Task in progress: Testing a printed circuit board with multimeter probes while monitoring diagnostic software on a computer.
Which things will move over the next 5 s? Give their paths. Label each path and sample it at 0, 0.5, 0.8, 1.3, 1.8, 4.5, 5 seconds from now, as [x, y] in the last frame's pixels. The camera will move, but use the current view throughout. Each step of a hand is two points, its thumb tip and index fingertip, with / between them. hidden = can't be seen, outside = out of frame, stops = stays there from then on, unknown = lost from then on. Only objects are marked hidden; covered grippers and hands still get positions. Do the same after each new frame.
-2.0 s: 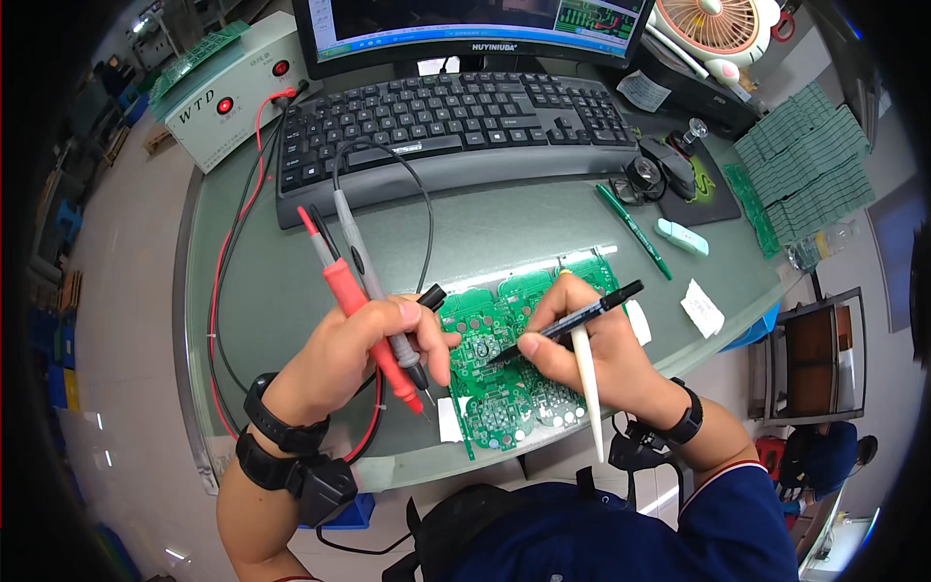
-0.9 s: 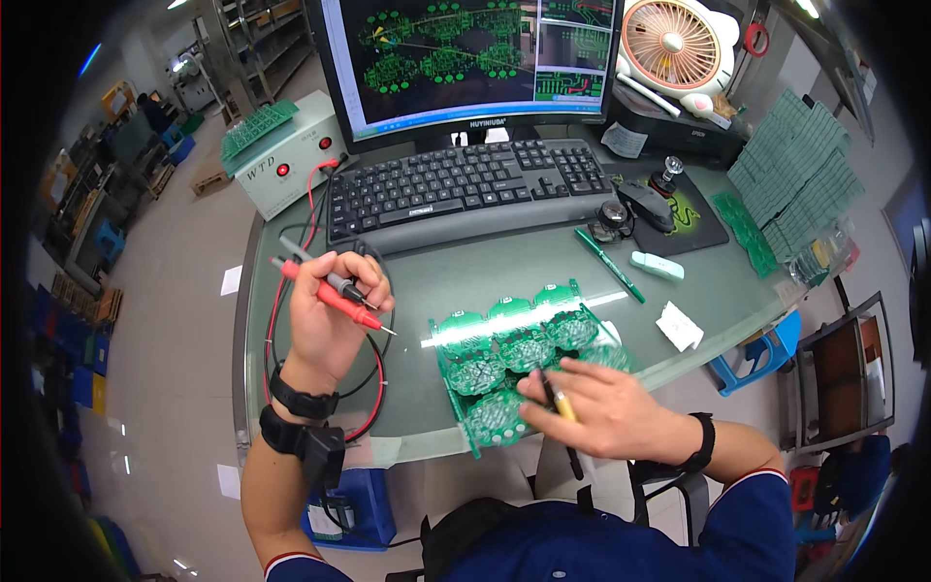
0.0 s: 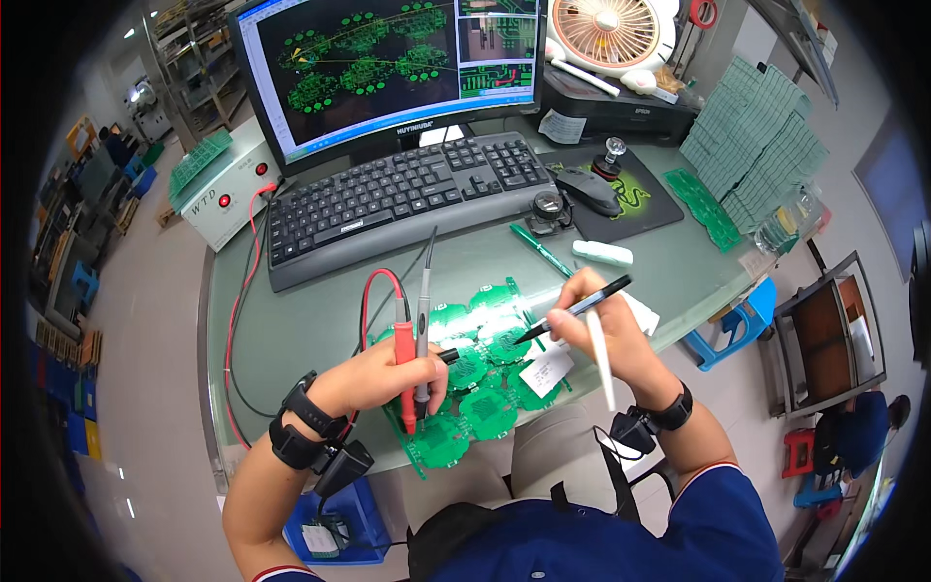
black marker pen: [576, 308] [552, 311] [567, 300] [528, 306] [496, 314] [516, 256] [516, 256]
black marker cap: [448, 355] [452, 358] [449, 358] [444, 354] [445, 345] [551, 270] [551, 270]
white craft knife with yellow tip: [599, 349] [568, 356] [616, 332] [592, 330] [552, 347] [626, 356] [644, 334]
right hand: [553, 314]/[565, 312] [525, 321]/[541, 313] [553, 303]/[555, 299] [520, 310]/[521, 310] [475, 322]/[480, 322] [600, 321]/[613, 314] [605, 312]/[616, 304]

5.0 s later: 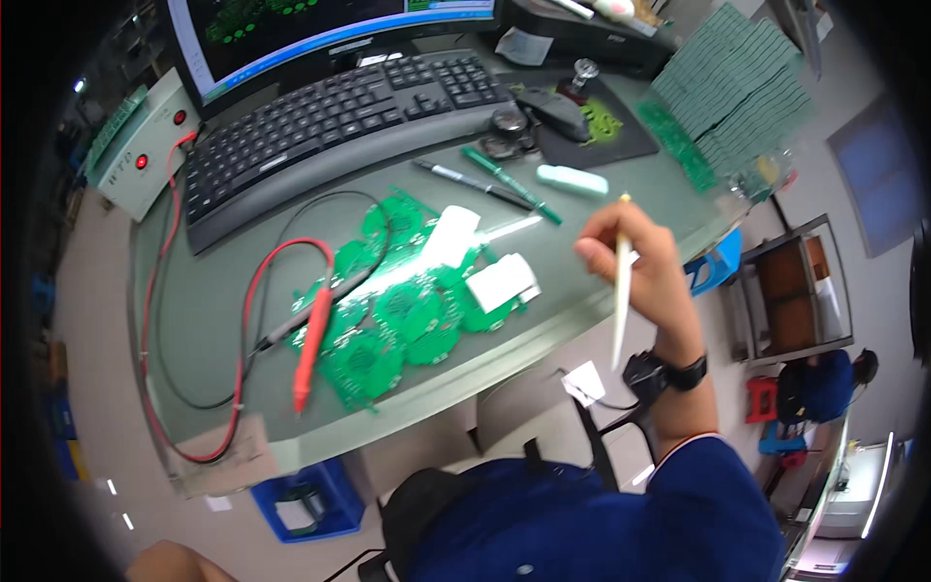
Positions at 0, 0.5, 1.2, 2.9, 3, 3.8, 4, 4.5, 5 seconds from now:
red and grey multimeter probes: [311, 329] [311, 329] [273, 332] [267, 338] stops
white craft knife with yellow tip: [621, 282] [497, 239] [466, 212] [540, 309] [540, 309] [557, 297] [555, 333] [573, 284] [619, 264]
green circuit board panel: [375, 284] [391, 287] [394, 309] [399, 319] [400, 319] [399, 321] stops
white printed paper slip: [451, 236] [459, 248] [471, 319] [471, 319] [471, 319] [471, 319] [474, 336] [486, 287] [586, 253]
right hand: [574, 256]/[587, 247] [455, 229]/[465, 212] [440, 213]/[443, 195] [484, 314]/[489, 301] [486, 315]/[491, 302] [498, 314]/[502, 294] [510, 349]/[496, 316] [502, 294]/[524, 277] [588, 259]/[575, 238]

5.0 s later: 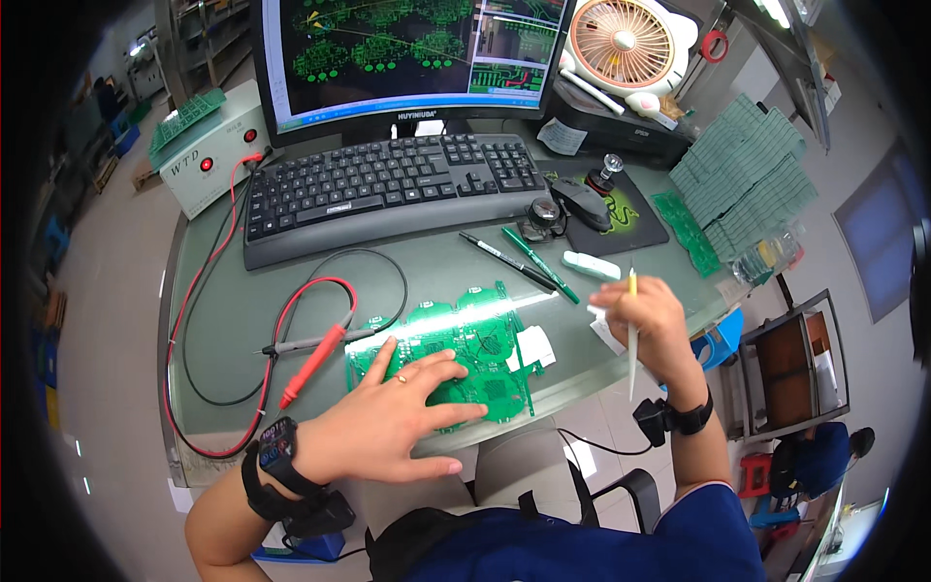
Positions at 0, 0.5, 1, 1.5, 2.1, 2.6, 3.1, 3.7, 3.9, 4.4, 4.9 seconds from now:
red and grey multimeter probes: [317, 354] [321, 332] [200, 333] [192, 309] [241, 270] [250, 282] [251, 274] [253, 274] [252, 277] [280, 264] [332, 241]
white craft knife with yellow tip: [633, 335] [525, 416] [679, 328] [692, 262] [615, 223] [544, 165] [545, 172] [527, 155] [538, 163] [575, 196] [579, 204]
green circuit board panel: [439, 361] [430, 356] [600, 208] [687, 224] stops
left hand: [456, 468]/[477, 411] [323, 345]/[311, 329] [193, 279]/[207, 274] [173, 247]/[199, 219] [230, 228]/[270, 215] [241, 239]/[276, 229] [239, 235]/[280, 230] [240, 238]/[282, 229] [246, 239]/[288, 231] [285, 236]/[324, 238] [346, 224]/[363, 240]
right hand: [607, 329]/[599, 310] [505, 437]/[492, 395] [670, 297]/[681, 266] [676, 247]/[687, 224] [574, 190]/[564, 186] [517, 148]/[514, 150] [521, 153]/[526, 156] [504, 142]/[507, 145] [520, 148]/[524, 152] [555, 178]/[556, 173] [562, 179]/[561, 171]

